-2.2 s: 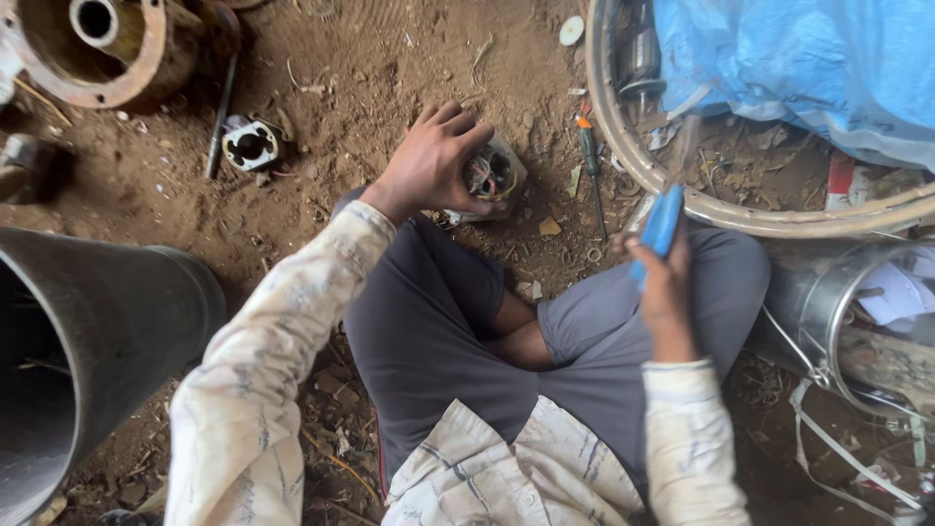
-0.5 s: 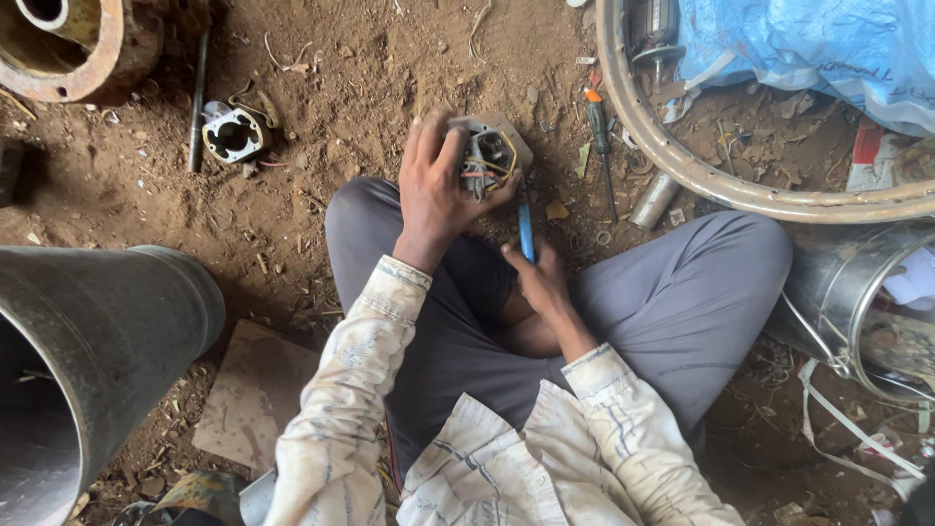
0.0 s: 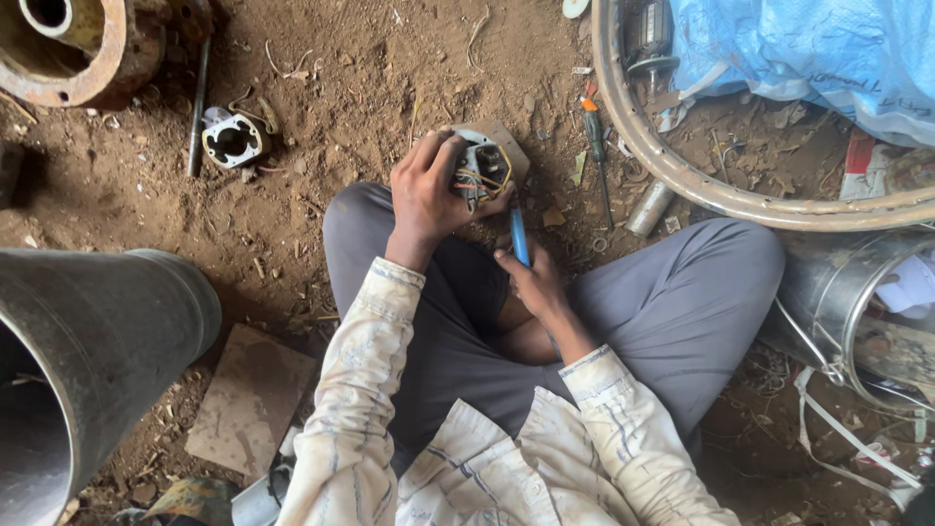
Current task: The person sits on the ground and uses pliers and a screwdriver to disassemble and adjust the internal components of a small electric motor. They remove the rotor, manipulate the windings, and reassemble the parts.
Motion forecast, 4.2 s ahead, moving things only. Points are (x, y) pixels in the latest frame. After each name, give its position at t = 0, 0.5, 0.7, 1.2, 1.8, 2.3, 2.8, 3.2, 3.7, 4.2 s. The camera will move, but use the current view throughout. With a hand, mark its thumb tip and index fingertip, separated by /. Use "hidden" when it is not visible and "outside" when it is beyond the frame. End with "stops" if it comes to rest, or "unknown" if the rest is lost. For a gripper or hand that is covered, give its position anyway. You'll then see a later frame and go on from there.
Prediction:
blue-handled pliers: (519, 229) (909, 421) (610, 260) (626, 254) (724, 254) (570, 191) (549, 156) stops
motor stator with wires: (479, 169) (575, 200) (618, 220) (657, 247) (518, 90) (449, 186) (450, 186) (464, 193) (500, 171) (476, 162)
left hand: (505, 189)/(463, 140) (610, 206)/(559, 129) (653, 240)/(605, 132) (670, 225)/(614, 148) (420, 40)/(447, 23) (391, 157)/(429, 140) (393, 159)/(442, 136) (419, 150)/(476, 144) (414, 144)/(434, 112) (473, 143)/(470, 122)
right hand: (501, 255)/(505, 251) (724, 291)/(706, 289) (581, 285)/(578, 289) (605, 286)/(598, 279) (663, 280)/(664, 281) (553, 219)/(585, 215) (552, 155)/(575, 120) (457, 228)/(491, 168) (500, 198)/(535, 154) (509, 148)/(512, 104)

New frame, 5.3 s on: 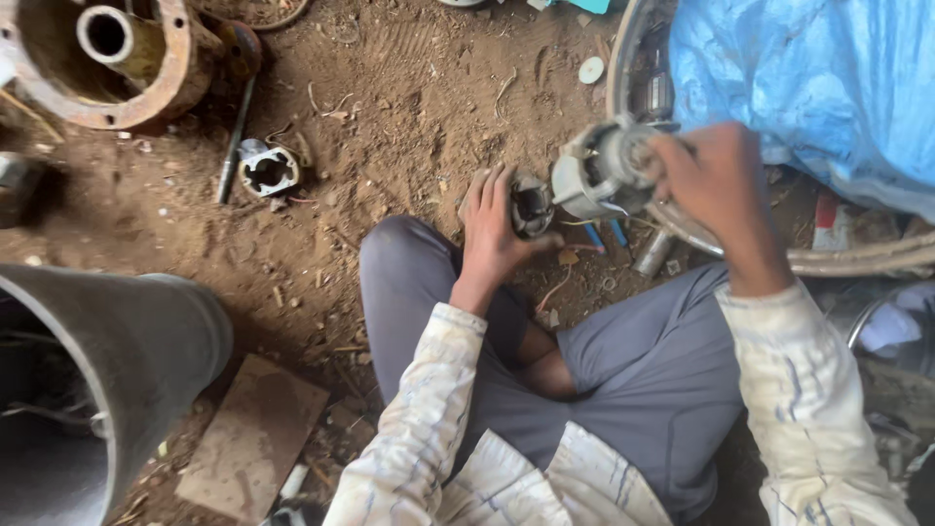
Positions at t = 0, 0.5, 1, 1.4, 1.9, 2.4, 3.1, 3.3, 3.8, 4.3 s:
motor stator with wires: (526, 205) (450, 143) (379, 102) stops
grey metal motor housing: (606, 168) (706, 246) (588, 239) (571, 266) (612, 290) (697, 189) (622, 171) (684, 182) (518, 195) (546, 205)
motor rotor with shaft and fan: hidden hidden hidden (546, 229) (613, 282) (771, 214) (671, 175) (625, 180) (540, 189) (565, 201)
left hand: (555, 242)/(507, 168) (488, 145)/(429, 118) (513, 226)/(555, 235) (571, 299)/(543, 228) (592, 332)/(588, 243) (470, 231)/(466, 210) (652, 228)/(586, 149) (707, 242)/(665, 161) (475, 196)/(495, 161) (531, 201)/(528, 171)
right hand: (657, 140)/(651, 162) (716, 244)/(711, 261) (611, 273)/(612, 283) (632, 289)/(641, 244) (583, 311)/(632, 250) (575, 250)/(646, 192) (549, 225)/(635, 162) (553, 226)/(629, 175) (514, 210)/(569, 163) (537, 227)/(609, 184)

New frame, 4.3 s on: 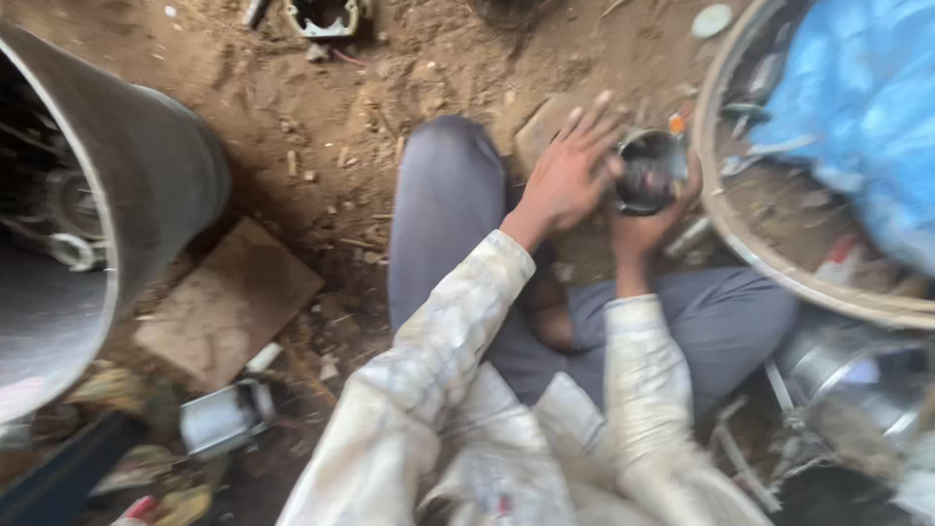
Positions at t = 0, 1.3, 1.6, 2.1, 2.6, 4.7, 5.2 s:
motor stator with wires: outside outside outside outside outside hidden (614, 175)
grey metal motor housing: (647, 172) (621, 185) (566, 90) (293, 107) (311, 113) stops
motor rotor with shaft and fan: (647, 175) (503, 163) (503, 193) (385, 329) (494, 238) hidden hidden
left hand: (619, 161)/(625, 128) (480, 115)/(511, 121) (483, 150)/(537, 167) (353, 293)/(408, 309) (471, 207)/(493, 195) unknown
right hand: (602, 190)/(694, 174) (678, 193)/(651, 168) (615, 88)/(603, 78) (257, 73)/(322, 83) (579, 223)/(545, 211) (601, 242)/(606, 235) (611, 244)/(611, 239)

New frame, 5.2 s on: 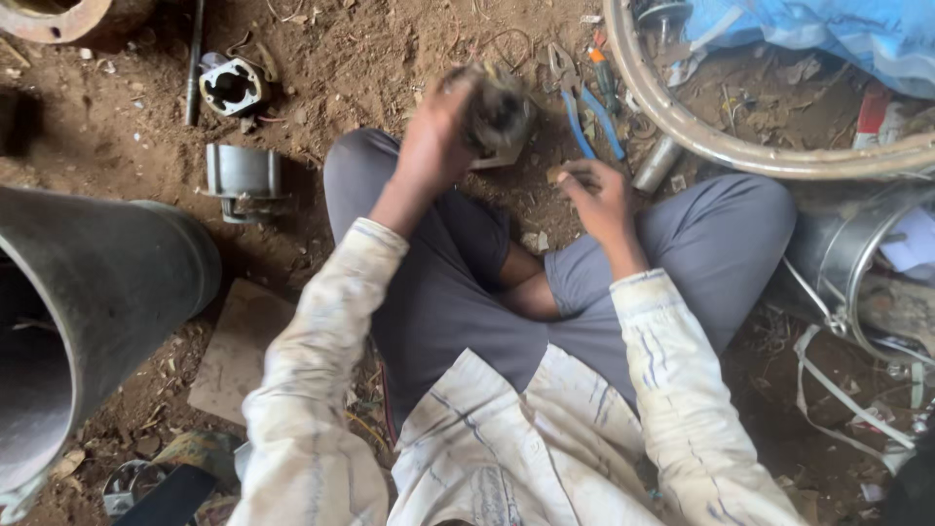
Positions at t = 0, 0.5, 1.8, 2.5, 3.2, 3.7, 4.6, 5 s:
motor stator with wires: (494, 113) (502, 105) stops
green and orange screwdriver: (605, 85) (605, 85) (626, 172) (541, 143) (528, 120) (517, 113) (492, 117) (524, 116)
left hand: (484, 135)/(489, 79) (504, 145)/(483, 80) (514, 154)/(483, 67) (511, 152)/(495, 57) (507, 149)/(493, 57) (508, 136)/(492, 56) (508, 149)/(488, 50) (506, 150)/(489, 57)
right hand: (564, 179)/(565, 173) (568, 166)/(575, 159) (608, 187)/(606, 174) (555, 146)/(573, 143) (542, 123)/(566, 119) (544, 120)/(558, 129) (507, 105)/(499, 73) (535, 111)/(600, 128)

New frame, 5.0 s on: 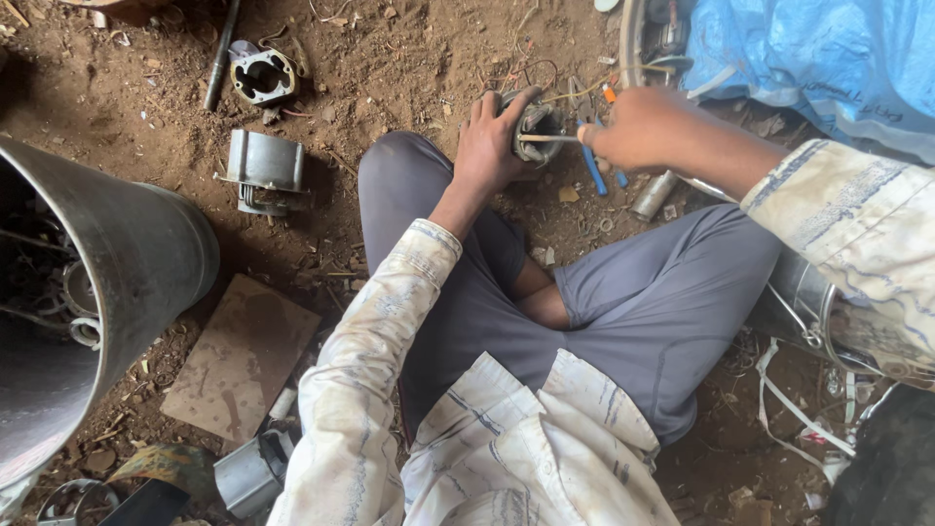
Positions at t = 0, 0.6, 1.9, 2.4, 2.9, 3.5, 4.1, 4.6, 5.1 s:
green and orange screwdriver: (574, 139) (574, 149) (580, 143) (573, 145) (574, 150) (564, 143) (575, 158) (557, 142) (570, 155)
right hand: (580, 137)/(632, 159) (582, 164)/(615, 157) (602, 153)/(597, 137) (585, 142)/(628, 156) (581, 166)/(588, 148) (608, 154)/(592, 134) (589, 162)/(594, 192) (609, 145)/(620, 134) (591, 160)/(609, 171)

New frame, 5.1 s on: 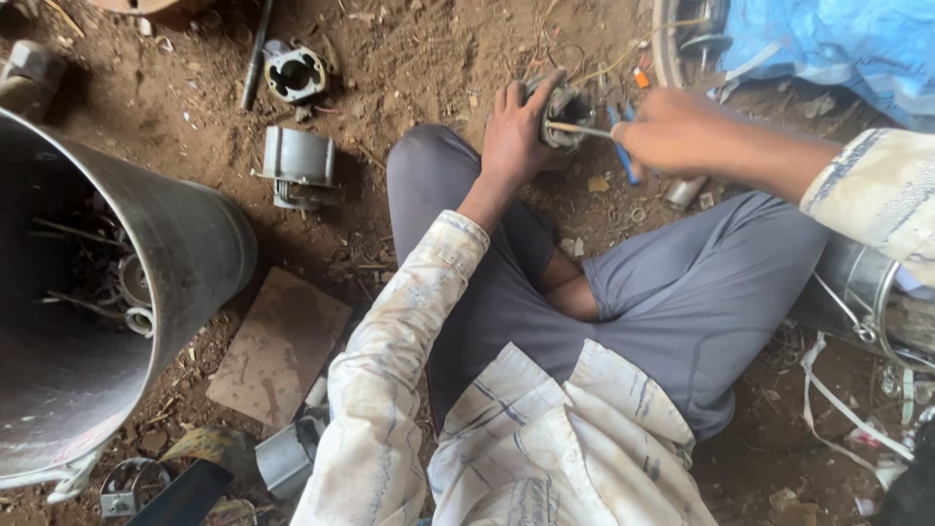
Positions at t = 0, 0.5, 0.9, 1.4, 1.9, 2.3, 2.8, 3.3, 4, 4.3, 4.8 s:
green and orange screwdriver: (599, 133) (591, 127) (604, 128) (586, 120) (609, 120) (596, 122) (608, 130) (573, 113) (587, 114) (604, 119) (601, 125)
right hand: (622, 136)/(642, 149) (635, 136)/(651, 131) (626, 127)/(643, 152) (626, 130)/(638, 122) (632, 119)/(651, 145) (638, 140)/(652, 126) (624, 130)/(636, 168) (608, 108)/(624, 100) (640, 112)/(644, 109) (619, 140)/(647, 119) (624, 141)/(673, 150)

